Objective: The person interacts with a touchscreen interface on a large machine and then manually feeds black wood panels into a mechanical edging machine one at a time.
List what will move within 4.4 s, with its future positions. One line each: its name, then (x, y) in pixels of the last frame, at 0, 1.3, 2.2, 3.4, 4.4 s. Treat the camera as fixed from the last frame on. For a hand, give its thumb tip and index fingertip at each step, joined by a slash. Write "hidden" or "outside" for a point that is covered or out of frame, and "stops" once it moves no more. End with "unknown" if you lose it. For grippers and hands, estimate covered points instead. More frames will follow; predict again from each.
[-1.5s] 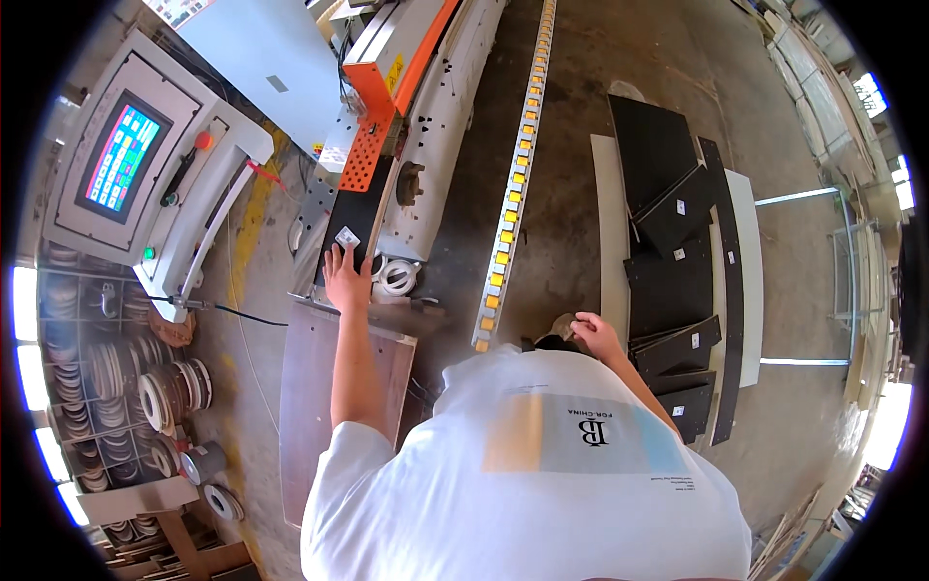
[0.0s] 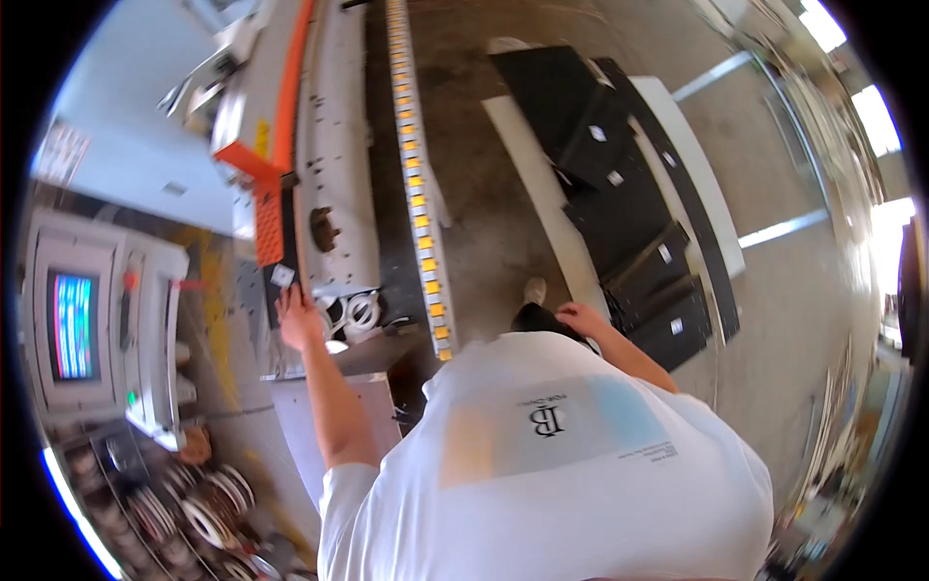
narrow black wood panel: (649, 266) (649, 266) (584, 241) (428, 221) (281, 282)
left hand: (306, 294)/(297, 283) (417, 247)/(389, 237) (405, 247)/(371, 241) (434, 305)/(414, 278) (314, 314)/(298, 306)
right hand: (561, 317)/(562, 312) (577, 296)/(576, 303) (564, 262)/(566, 273) (508, 265)/(500, 264) (548, 282)/(547, 284)

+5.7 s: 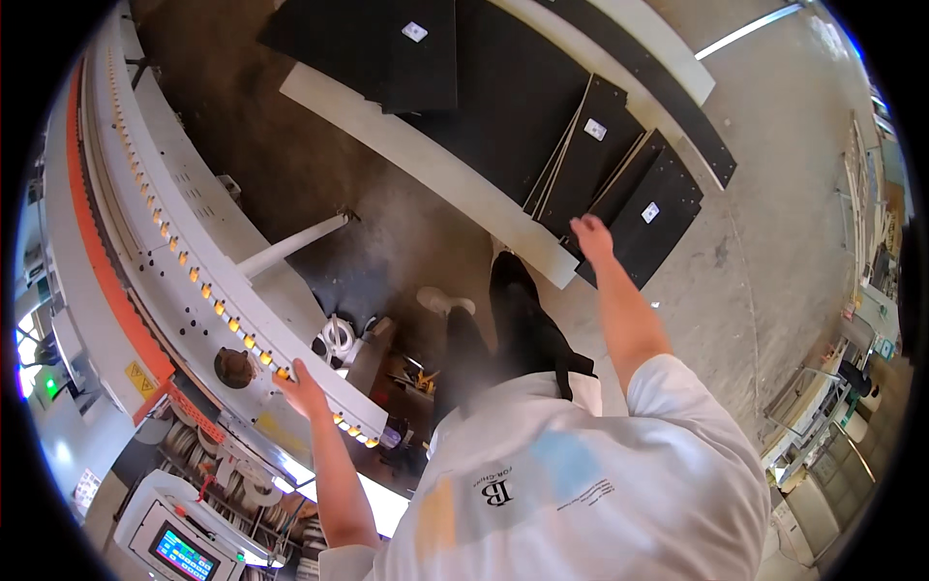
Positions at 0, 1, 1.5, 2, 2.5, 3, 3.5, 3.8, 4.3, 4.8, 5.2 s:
narrow black wood panel: (584, 153) (547, 179) (554, 188) (414, 244) (274, 421) (257, 442) (249, 429) (230, 411) hidden hidden hidden
narrow black wood panel: hidden hidden hidden hidden (356, 295) (349, 315) (354, 307) (374, 307) (335, 337) (280, 399) (264, 421)
left hand: (296, 359)/(275, 368) (290, 372)/(272, 384) (298, 362)/(270, 371) (437, 342)/(400, 305) (343, 439)/(308, 436) (304, 438)/(284, 440) (276, 422)/(263, 422) (253, 403)/(239, 403) (368, 413)/(301, 400) (333, 434)/(294, 436) (309, 438)/(287, 445)
right hand: (574, 221)/(584, 218) (537, 185)/(549, 205) (550, 197)/(547, 198) (433, 280)/(424, 255) (355, 315)/(354, 290) (352, 333)/(348, 307) (362, 327)/(358, 302) (376, 336)/(377, 314) (355, 367)/(348, 346) (349, 393)/(340, 372) (399, 344)/(393, 324)

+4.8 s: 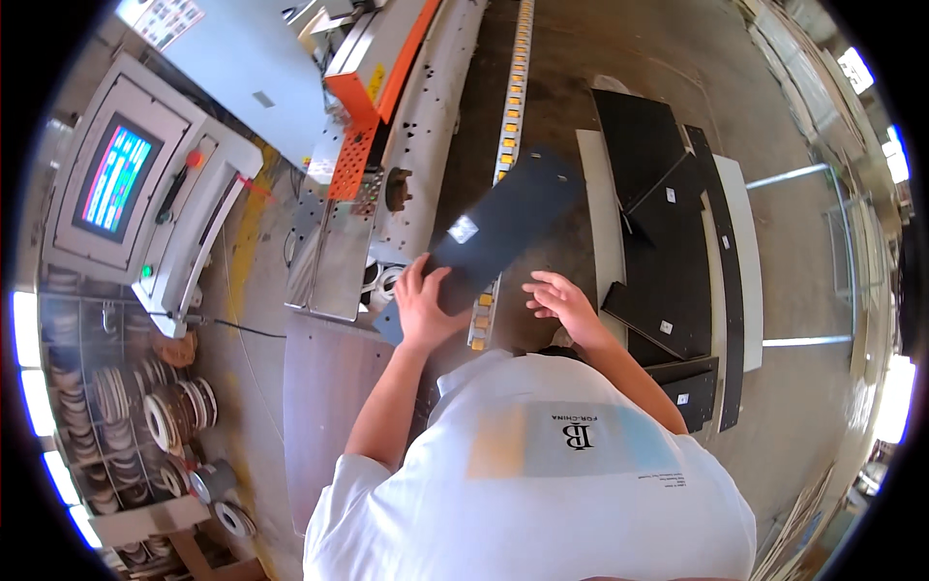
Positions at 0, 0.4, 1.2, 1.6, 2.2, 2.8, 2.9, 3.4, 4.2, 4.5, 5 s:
narrow black wood panel: (486, 240) (364, 243) (344, 235) (344, 232) (344, 231) (344, 230) (344, 230) (346, 204) hidden hidden hidden
narrow black wood panel: (650, 320) (650, 320) (650, 320) (650, 320) (650, 320) (650, 320) (650, 320) (650, 320) (650, 320) (649, 315) (673, 306)
left hand: (463, 307)/(446, 270) (373, 299)/(348, 280) (355, 273)/(340, 262) (355, 263)/(346, 253) unknown
right hand: (542, 290)/(534, 278) (556, 310)/(554, 299) (578, 342)/(582, 337) (580, 349)/(583, 343) (581, 353)/(585, 348) (580, 352)/(584, 347) (580, 352)/(583, 348) (582, 369)/(586, 366) (617, 339)/(608, 340) (632, 328)/(619, 331) (643, 324)/(637, 322)

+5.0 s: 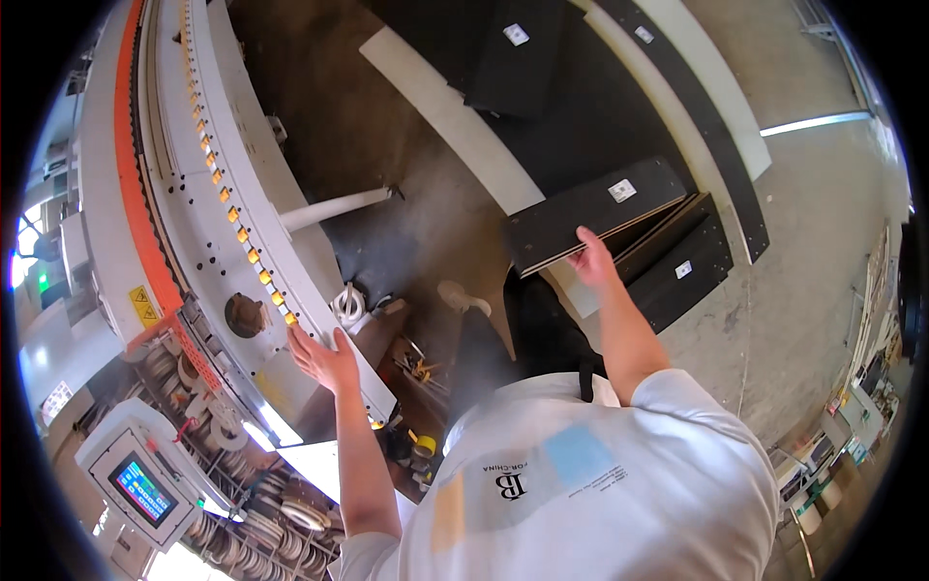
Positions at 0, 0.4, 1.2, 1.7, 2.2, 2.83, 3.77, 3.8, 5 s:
narrow black wood panel: (595, 215) (531, 277) (260, 424) (245, 407) (241, 400) (236, 391) hidden hidden hidden
narrow black wood panel: (601, 237) (571, 247) (453, 288) (432, 295) (430, 294) (433, 299) (387, 353) (383, 355) (434, 424)
left hand: (338, 329)/(295, 321) (493, 347)/(475, 300) (326, 419)/(297, 416) (293, 399)/(279, 395) (278, 385)/(266, 379) (270, 374)/(258, 368) (399, 405)/(329, 392) (395, 407)/(329, 394) (382, 437)/(349, 429)
right hand: (580, 229)/(573, 226) (511, 299)/(503, 270) (445, 313)/(442, 287) (428, 322)/(421, 294) (421, 324)/(418, 293) (426, 328)/(427, 293) (381, 388)/(371, 353) (379, 391)/(367, 356) (379, 427)/(391, 394)

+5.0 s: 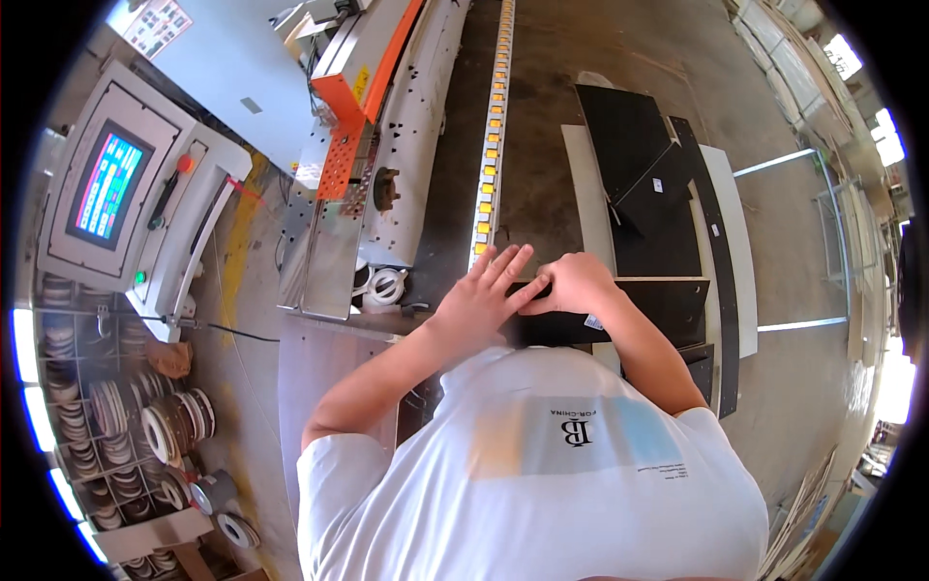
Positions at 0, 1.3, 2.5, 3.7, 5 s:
narrow black wood panel: (610, 308) (335, 234) (344, 198) hidden hidden
medium black wood panel: (691, 381) (691, 381) (691, 381) (692, 386) (618, 231)
left hand: (511, 329)/(551, 275) (353, 274)/(339, 262) (349, 241)/(340, 229) (548, 389)/(543, 384) (538, 332)/(535, 327)
right hand: (534, 309)/(557, 292) (556, 306)/(558, 287) (571, 356)/(575, 360) (615, 401)/(599, 400) (648, 306)/(634, 297)

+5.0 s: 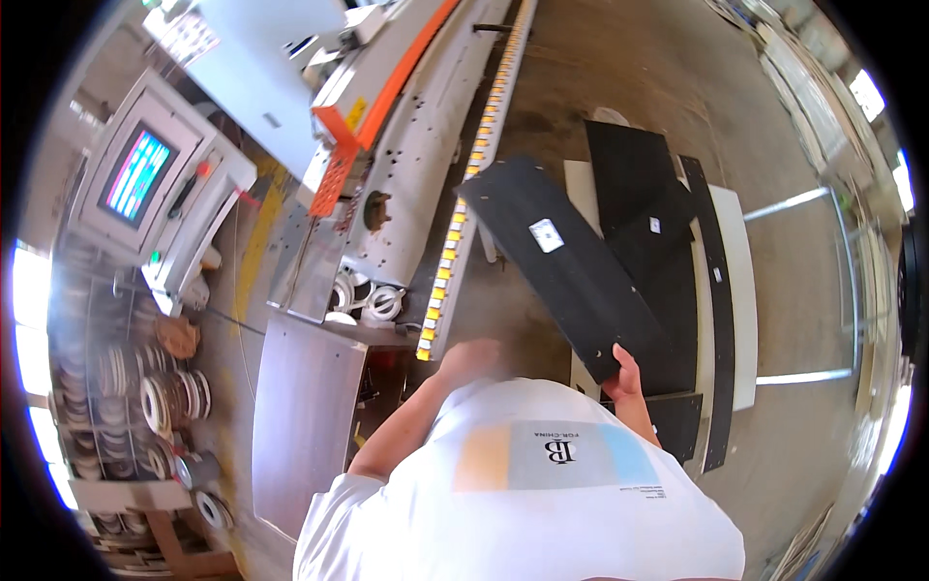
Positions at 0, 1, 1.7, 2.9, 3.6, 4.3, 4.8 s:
medium black wood panel: (569, 264) (394, 229) (395, 203) (509, 65) stops
wide black wood panel: (671, 424) (671, 424) (671, 424) (671, 424) (653, 432) (646, 444) (651, 405)
left hand: (494, 359)/(494, 354) (455, 330)/(428, 308) (434, 330)/(415, 315) (454, 323)/(457, 298) (500, 431)/(501, 422) (505, 450)/(504, 442) (547, 429)/(546, 417)
right hand: (615, 346)/(604, 336) (475, 242)/(484, 241) (473, 220)/(482, 223) (565, 391)/(569, 395) (603, 460)/(600, 466) (618, 472)/(605, 484) (649, 442)/(633, 445)

